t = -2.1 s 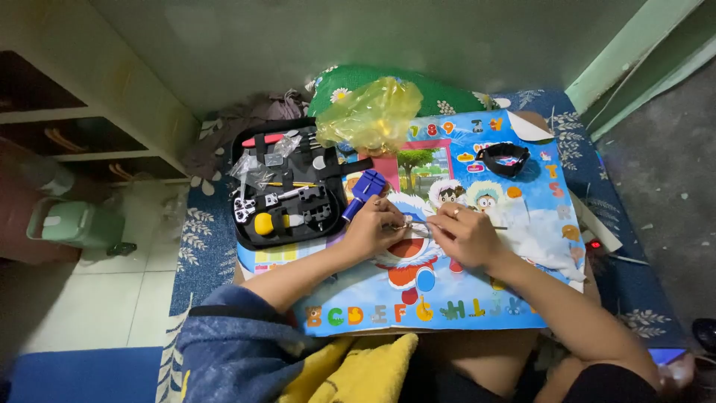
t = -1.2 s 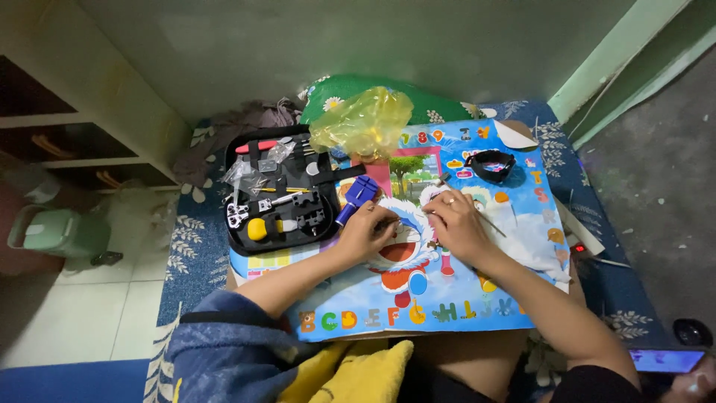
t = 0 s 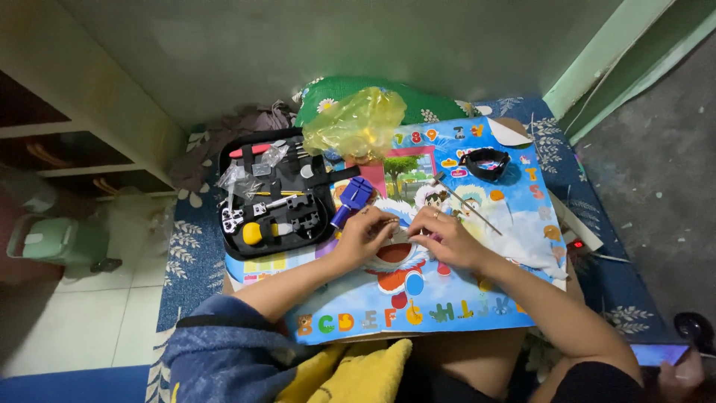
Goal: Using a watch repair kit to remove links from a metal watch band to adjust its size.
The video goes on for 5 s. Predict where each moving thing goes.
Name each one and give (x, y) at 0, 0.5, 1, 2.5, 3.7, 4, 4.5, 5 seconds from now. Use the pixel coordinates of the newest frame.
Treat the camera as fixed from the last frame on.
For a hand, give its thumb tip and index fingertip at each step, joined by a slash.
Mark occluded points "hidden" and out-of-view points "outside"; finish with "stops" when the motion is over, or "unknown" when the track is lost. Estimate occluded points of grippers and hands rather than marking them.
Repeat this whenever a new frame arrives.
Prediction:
metal watch band: (396, 225) (405, 236) stops
left hand: (395, 225)/(397, 221) (405, 238)/(405, 237) (404, 238)/(403, 237) (401, 233)/(399, 235) (403, 234)/(401, 237) (405, 234)/(404, 236) (407, 239)/(404, 239) (407, 242)/(404, 240)

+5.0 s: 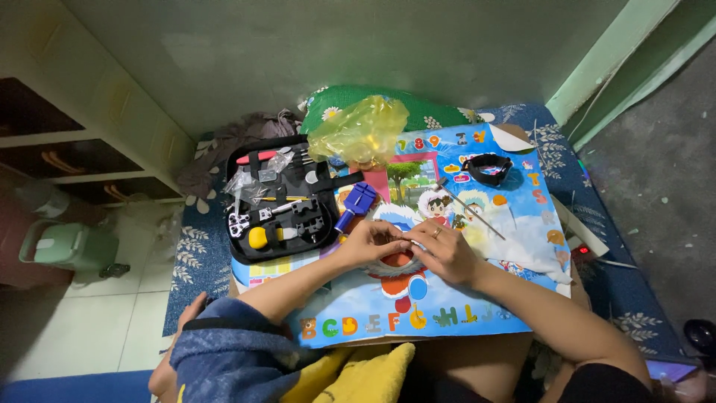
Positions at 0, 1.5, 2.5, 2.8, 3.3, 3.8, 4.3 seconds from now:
right hand: (410, 243)/(404, 239) (408, 247)/(402, 242) (416, 234)/(417, 234) (445, 193)/(446, 197) (429, 217)/(428, 213) (420, 219)/(427, 223) (423, 225)/(418, 225)

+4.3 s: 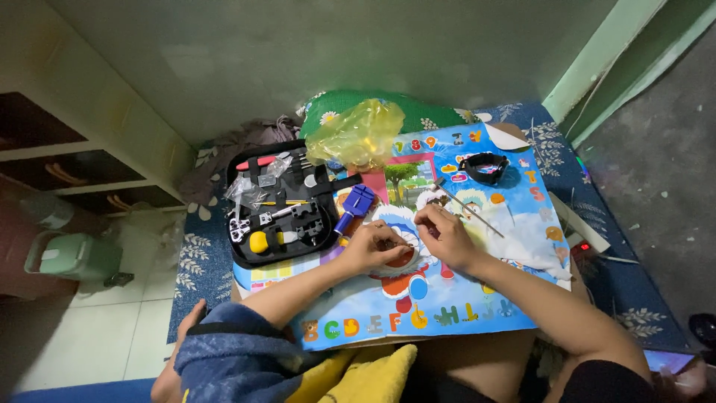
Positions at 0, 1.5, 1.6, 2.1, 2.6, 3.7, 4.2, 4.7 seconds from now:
right hand: (421, 225)/(416, 225) (409, 235)/(406, 235) (409, 235)/(405, 235) (407, 237)/(405, 237) (408, 238)/(406, 238) (402, 244)/(397, 234) (405, 247)/(403, 244) (403, 248)/(404, 243)

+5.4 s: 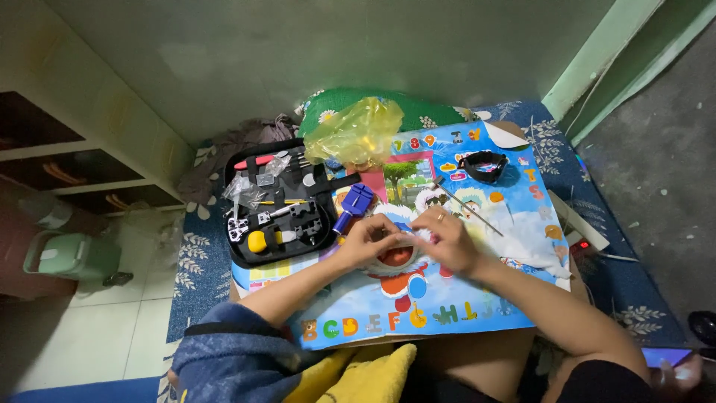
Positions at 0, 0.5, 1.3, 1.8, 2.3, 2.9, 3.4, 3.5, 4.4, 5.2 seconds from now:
right hand: (406, 237)/(408, 230) (443, 199)/(437, 193) (455, 227)/(454, 224) (417, 228)/(413, 227) (404, 235)/(406, 238) (425, 204)/(425, 204) (426, 202)/(429, 195) (427, 201)/(430, 195) (410, 219)/(411, 213) (403, 228)/(401, 230)

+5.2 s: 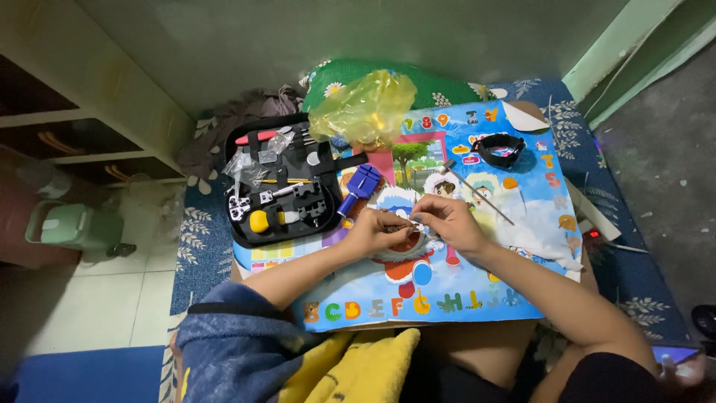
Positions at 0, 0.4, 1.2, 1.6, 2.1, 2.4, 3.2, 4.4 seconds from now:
right hand: (411, 214)/(409, 216) (410, 218)/(409, 220) (409, 222)/(407, 223) (409, 223)/(408, 225) (412, 224)/(413, 230) (412, 223)/(411, 229) (412, 221)/(409, 226) (411, 221)/(414, 230)

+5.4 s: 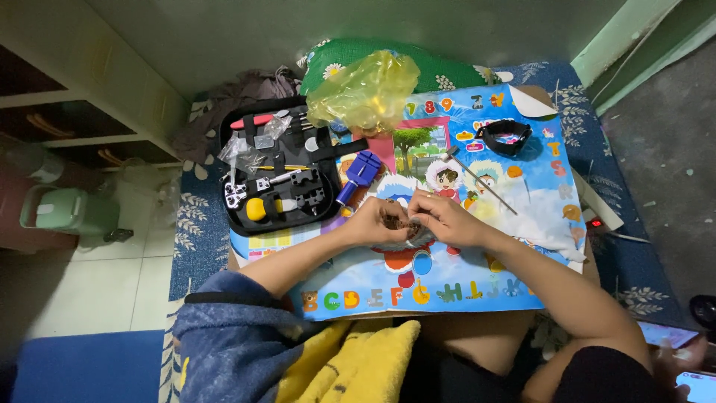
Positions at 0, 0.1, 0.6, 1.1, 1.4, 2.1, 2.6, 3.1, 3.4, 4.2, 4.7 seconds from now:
left hand: (410, 233)/(410, 230) (412, 237)/(411, 231) (411, 235)/(412, 229) (409, 227)/(412, 224) (409, 216)/(412, 212) (413, 220)/(416, 217) (413, 219)/(414, 217) (412, 215)/(413, 215) (411, 218)/(414, 221) (406, 215)/(411, 217) (406, 215)/(411, 217)

